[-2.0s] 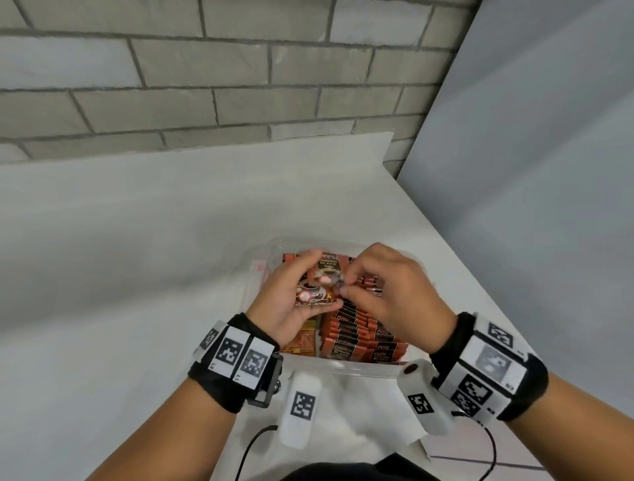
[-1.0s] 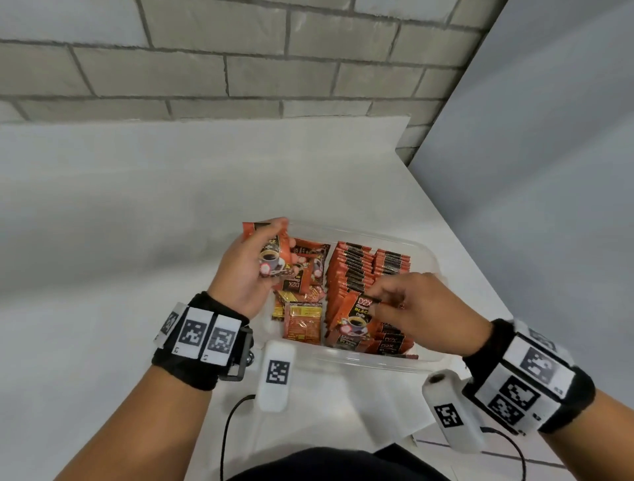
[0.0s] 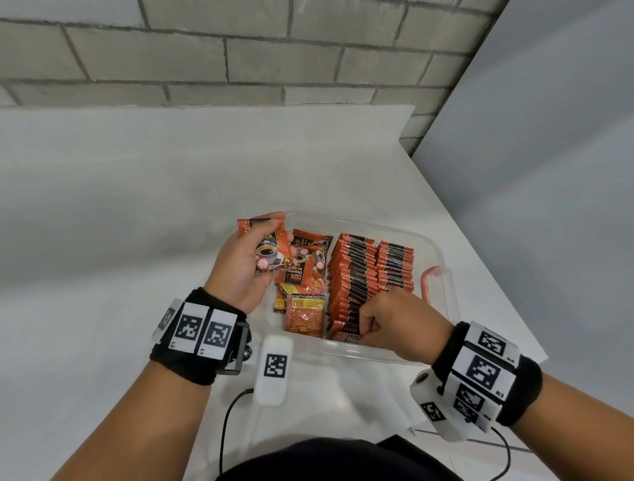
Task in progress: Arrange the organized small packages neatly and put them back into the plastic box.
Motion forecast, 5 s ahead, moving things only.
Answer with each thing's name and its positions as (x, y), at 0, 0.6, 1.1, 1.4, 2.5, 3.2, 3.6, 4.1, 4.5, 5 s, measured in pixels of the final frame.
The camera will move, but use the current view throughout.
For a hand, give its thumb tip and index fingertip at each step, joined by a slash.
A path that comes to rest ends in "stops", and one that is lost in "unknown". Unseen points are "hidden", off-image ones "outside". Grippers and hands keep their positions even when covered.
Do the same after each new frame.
orange coffee sachet: (266, 243) (381, 276) (417, 331) (410, 340) (397, 344) hidden hidden hidden hidden hidden
left hand: (278, 219)/(287, 212) (384, 280)/(392, 262) (355, 257)/(358, 269) (363, 268)/(361, 278) (361, 271)/(360, 279) (365, 257)/(371, 276) (366, 243)/(369, 263) (361, 230)/(352, 249) (286, 202)/(291, 212) (269, 262)/(267, 231)
right hand: (357, 334)/(361, 337) (395, 274)/(390, 257) (432, 318)/(424, 324) (422, 322)/(414, 336) (414, 339)/(405, 346) (407, 282)/(399, 290) (410, 261)/(405, 279) (414, 249)/(403, 271) (399, 240)/(403, 234) (299, 257)/(312, 260)

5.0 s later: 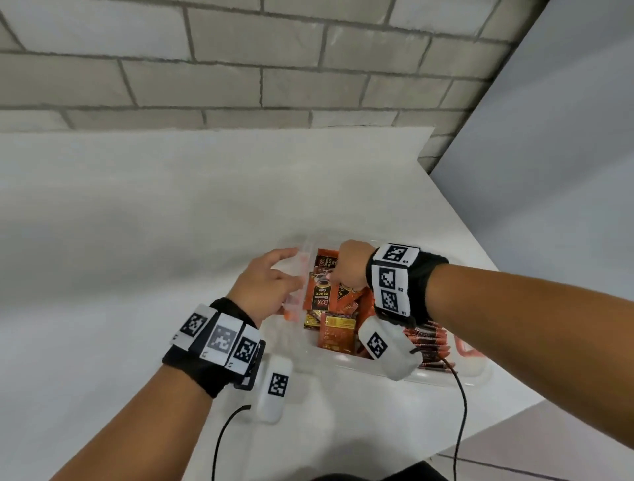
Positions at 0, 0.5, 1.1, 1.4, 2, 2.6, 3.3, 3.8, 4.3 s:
bunch of orange coffee sachets: (334, 303) (330, 317) (330, 323) (330, 319) (331, 297) (357, 253) (377, 267) (368, 269) (370, 264)
left hand: (303, 280)/(299, 249) (301, 278)/(299, 248) (302, 275)/(298, 248) (302, 275)/(298, 248) (295, 267)/(290, 242) (363, 216)/(384, 222) (399, 253)/(399, 234) (381, 244)/(389, 238) (392, 259)/(389, 238)
right hand: (329, 275)/(344, 278) (321, 301)/(331, 293) (321, 327)/(320, 299) (319, 319)/(310, 291) (333, 298)/(324, 279) (364, 290)/(360, 244) (402, 262)/(411, 254) (389, 271)/(406, 253) (404, 248)/(393, 246)

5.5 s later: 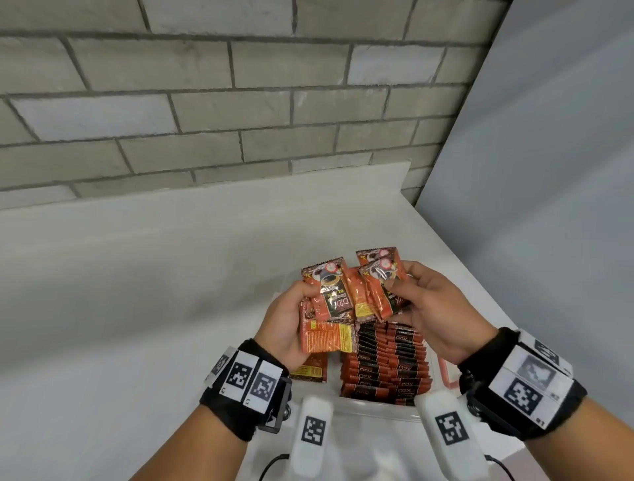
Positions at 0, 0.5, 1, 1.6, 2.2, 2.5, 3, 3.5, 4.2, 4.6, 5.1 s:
bunch of orange coffee sachets: (348, 300) (349, 301) (352, 304) (349, 284) (343, 289) (343, 297) (353, 302) (352, 300) (353, 307) (336, 303) (323, 299)
orange coffee sachet: hidden hidden hidden hidden hidden hidden hidden hidden hidden (370, 294) (392, 291)
left hand: (324, 285)/(340, 278) (336, 300)/(346, 288) (352, 304)/(355, 289) (333, 278)/(338, 266) (359, 281)/(369, 270) (355, 293)/(361, 288) (361, 285)/(376, 276) (383, 299)/(376, 279) (361, 307)/(365, 260) (361, 290)/(362, 267) (338, 288)/(341, 266)
right hand: (383, 279)/(376, 268) (382, 279)/(376, 268) (380, 283)/(367, 275) (384, 279)/(377, 274) (354, 286)/(341, 264) (330, 337)/(351, 231) (337, 338)/(334, 254) (331, 350)/(335, 251) (336, 356)/(340, 256) (380, 291)/(376, 279) (410, 290)/(404, 284)

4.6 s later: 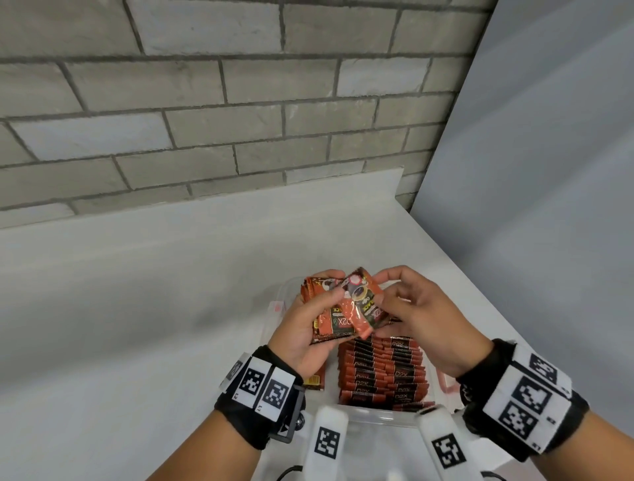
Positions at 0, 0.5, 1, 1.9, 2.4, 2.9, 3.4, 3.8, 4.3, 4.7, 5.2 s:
bunch of orange coffee sachets: (329, 310) (316, 307) (326, 310) (325, 315) (342, 328) (333, 329) (315, 313) (307, 314) (304, 314) (312, 320) (333, 329)
orange coffee sachet: (363, 300) (384, 297) (420, 391) (405, 405) hidden hidden hidden hidden hidden hidden hidden
orange coffee sachet: hidden hidden hidden hidden (346, 328) (369, 325) (372, 313) (366, 391) (354, 399) (356, 402) hidden
orange coffee sachet: hidden hidden hidden hidden hidden hidden (316, 315) (310, 315) (306, 316) (313, 320) (346, 332)
left hand: (352, 298)/(353, 275) (331, 295)/(333, 274) (339, 296)/(344, 279) (339, 301)/(341, 284) (357, 326)/(364, 293) (357, 321)/(366, 302) (329, 296)/(335, 281) (321, 297)/(326, 283) (318, 297)/(323, 283) (318, 307)/(330, 291) (351, 326)/(352, 292)
right hand: (372, 297)/(368, 285) (402, 296)/(396, 289) (420, 379)/(405, 380) (413, 401)/(409, 407) (389, 325)/(386, 313) (368, 309)/(346, 288) (388, 308)/(382, 305) (371, 381)/(366, 386) (365, 398)/(364, 401) (365, 401)/(366, 406) (383, 337)/(374, 300)

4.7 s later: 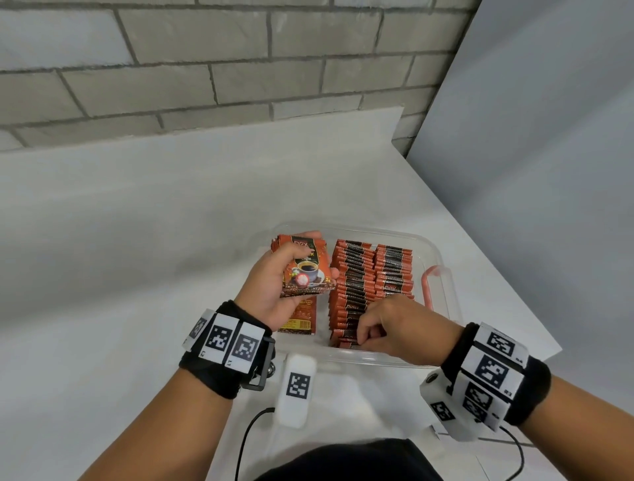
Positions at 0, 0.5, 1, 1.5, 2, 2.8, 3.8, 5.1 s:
bunch of orange coffee sachets: (304, 265) (327, 274) (337, 285) (314, 289) (317, 291) (325, 292) (329, 288) (312, 274)
orange coffee sachet: (306, 265) (342, 276) (368, 279) (418, 332) (403, 346) (400, 347) hidden hidden
orange coffee sachet: hidden hidden hidden hidden hidden hidden (343, 289) (350, 275)
left hand: (311, 250)/(325, 234) (348, 270)/(349, 235) (366, 302)/(368, 252) (325, 274)/(333, 256) (327, 277)/(336, 260) (338, 282)/(344, 263) (356, 290)/(358, 260) (340, 287)/(342, 244)
right hand: (357, 344)/(358, 348) (381, 281)/(373, 243) (370, 266)/(364, 244) (424, 315)/(420, 318) (415, 338)/(403, 341) (415, 343)/(412, 348) (366, 310)/(361, 288) (353, 274)/(352, 237)

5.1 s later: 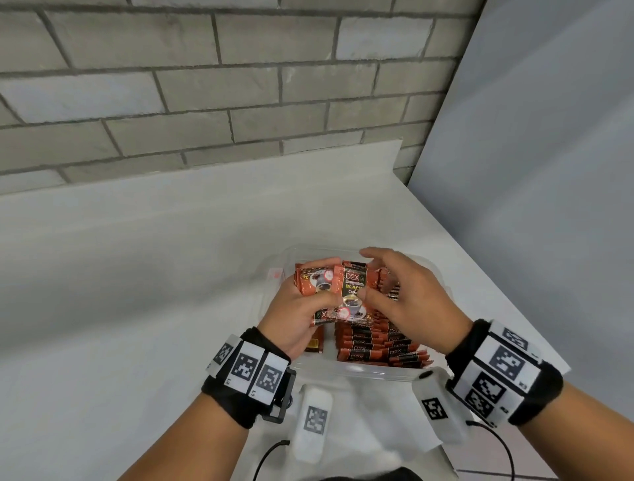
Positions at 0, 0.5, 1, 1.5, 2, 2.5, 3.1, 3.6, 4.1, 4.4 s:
bunch of orange coffee sachets: (319, 291) (306, 295) (309, 299) (320, 307) (318, 305) (325, 306) (309, 313) (303, 313) (316, 310) (323, 309)
orange coffee sachet: (354, 292) (366, 349) (358, 357) (355, 358) hidden hidden hidden hidden hidden hidden
orange coffee sachet: hidden (308, 297) (311, 301) (323, 309) (352, 311) (373, 310) (355, 356) (358, 357) (360, 358) hidden
orange coffee sachet: hidden hidden hidden hidden hidden (327, 307) (311, 315) (305, 316) (318, 310) (343, 309)
left hand: (344, 302)/(346, 263) (324, 281)/(325, 260) (327, 285)/(328, 266) (329, 295)/(339, 275) (347, 291)/(352, 276) (353, 313)/(350, 277) (327, 295)/(330, 279) (318, 297)/(325, 280) (321, 291)/(329, 275) (344, 298)/(344, 276)
right hand: (356, 291)/(355, 257) (372, 344)/(366, 343) (368, 356)/(365, 359) (364, 354)/(370, 351) (365, 306)/(351, 287) (388, 304)/(382, 296) (364, 351)/(352, 351) (370, 355)/(368, 358) (365, 354)/(373, 349) (349, 311)/(360, 284)

